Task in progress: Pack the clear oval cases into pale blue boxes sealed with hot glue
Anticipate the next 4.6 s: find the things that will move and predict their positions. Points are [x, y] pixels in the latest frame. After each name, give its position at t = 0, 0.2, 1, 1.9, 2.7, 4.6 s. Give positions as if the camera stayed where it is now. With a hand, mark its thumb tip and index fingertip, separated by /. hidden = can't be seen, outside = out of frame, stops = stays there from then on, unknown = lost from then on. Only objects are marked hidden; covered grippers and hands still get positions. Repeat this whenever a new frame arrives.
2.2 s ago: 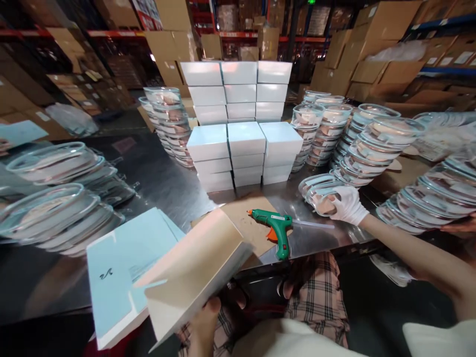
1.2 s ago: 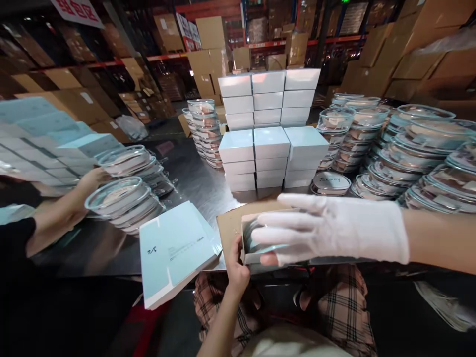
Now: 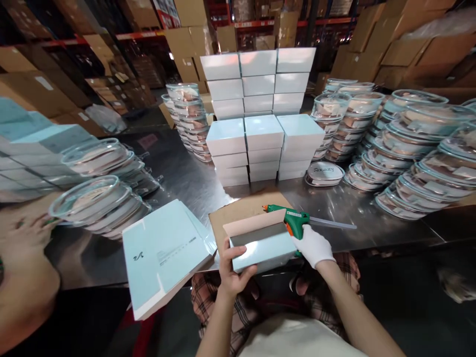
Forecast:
pale blue box: [262, 248] [254, 262] [268, 272] [265, 282] [268, 280] [306, 115]
green hot glue gun: [293, 220] [297, 220] [290, 269] [291, 217] stops
left hand: [252, 269]/[240, 254] [244, 272]/[233, 262] [264, 262]/[257, 255] [244, 265]/[237, 260] [251, 261]/[241, 256] [152, 244]/[131, 257]
right hand: [293, 236]/[300, 235] [292, 228]/[298, 232] [281, 275]/[288, 280] [287, 216]/[292, 228] [277, 266]/[264, 249] [339, 93]/[348, 105]

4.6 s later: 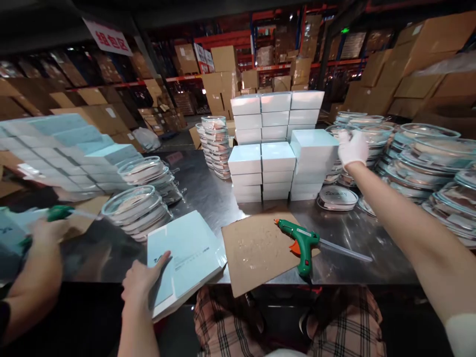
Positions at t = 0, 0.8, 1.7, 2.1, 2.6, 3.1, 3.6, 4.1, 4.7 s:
green hot glue gun: [301, 240] [301, 240] [301, 240] [301, 240] [298, 236] [324, 231] hidden hidden [302, 232]
pale blue box: [182, 258] [261, 299] [289, 292] [292, 285] [266, 302] [274, 296] [286, 282] [277, 289] [284, 294]
left hand: [169, 250]/[149, 261] [246, 310]/[246, 297] [271, 307]/[246, 271] [276, 326]/[269, 305] [254, 311]/[247, 301] [261, 289]/[256, 281] [279, 286]/[275, 278] [269, 288]/[264, 280] [267, 292]/[261, 284]
right hand: [343, 128]/[353, 137] [287, 277]/[280, 269] [311, 291]/[319, 256] [317, 280]/[303, 263] [302, 254]/[310, 258] [313, 253]/[314, 250] unknown

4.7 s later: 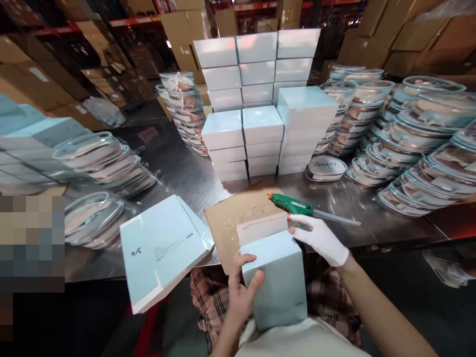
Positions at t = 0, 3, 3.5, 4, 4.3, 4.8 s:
green hot glue gun: [294, 206] [294, 206] [294, 206] [294, 206] [294, 206] [321, 206]
pale blue box: [274, 276] [268, 242] [260, 245] [253, 247] [256, 245] [264, 272]
left hand: [257, 272]/[251, 263] [236, 277]/[238, 217] unknown

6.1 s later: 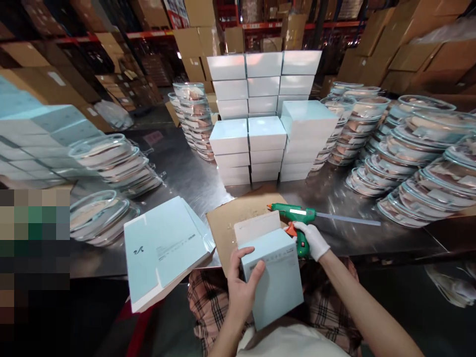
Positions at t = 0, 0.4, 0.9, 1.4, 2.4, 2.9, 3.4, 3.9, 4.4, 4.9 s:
pale blue box: [270, 275] [276, 279] [272, 279] [253, 268] [264, 113] [269, 114] stops
pale blue box: [165, 249] [165, 249] [165, 249] [165, 249] [165, 249] [195, 230] [268, 289] [281, 305] [273, 265] [282, 268]
left hand: [258, 260]/[251, 253] [261, 264]/[253, 256] [254, 257]/[245, 251] [225, 240]/[221, 244] [150, 249]/[128, 249] [197, 269]/[182, 253] [242, 282]/[249, 265] [258, 337]/[258, 286] [258, 291]/[250, 271] [258, 288]/[248, 267]
right hand: [295, 221]/[291, 229] [279, 231]/[273, 225] [280, 264]/[270, 246] [280, 276]/[294, 245] [261, 117]/[264, 113] [295, 232]/[288, 218] [289, 258]/[291, 273] [302, 272]/[286, 293] [299, 274]/[303, 239] [301, 257]/[308, 240]

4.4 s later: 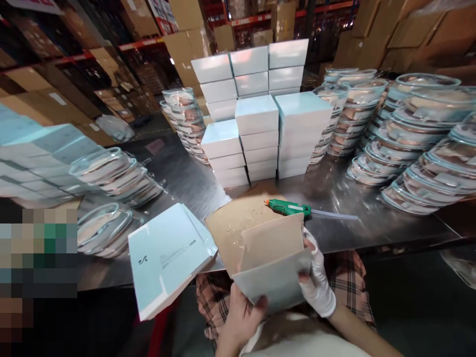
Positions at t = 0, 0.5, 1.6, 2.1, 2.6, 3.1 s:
green hot glue gun: [291, 208] [291, 208] [315, 237] [317, 239] [318, 242] [290, 215]
pale blue box: [272, 266] [282, 268] [266, 280] [271, 274] [267, 281] [260, 284]
left hand: [260, 292]/[251, 273] [258, 291]/[248, 269] [257, 260]/[252, 255] [263, 263]/[258, 257] [254, 264]/[250, 259] [236, 268]/[235, 261]
right hand: [298, 274]/[301, 237] [299, 256]/[306, 238] [301, 252]/[301, 251] unknown

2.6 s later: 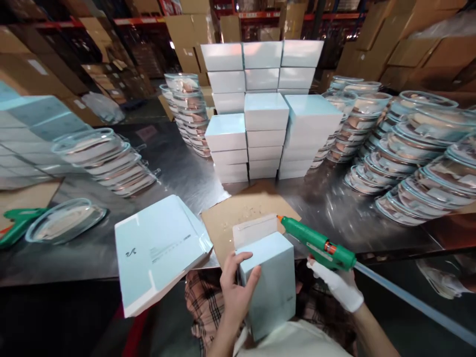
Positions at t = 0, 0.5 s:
green hot glue gun: [318, 246] [291, 217]
left hand: [254, 265]/[250, 259] [237, 267]/[235, 260]
right hand: [310, 260]/[310, 259] [293, 216]/[292, 226]

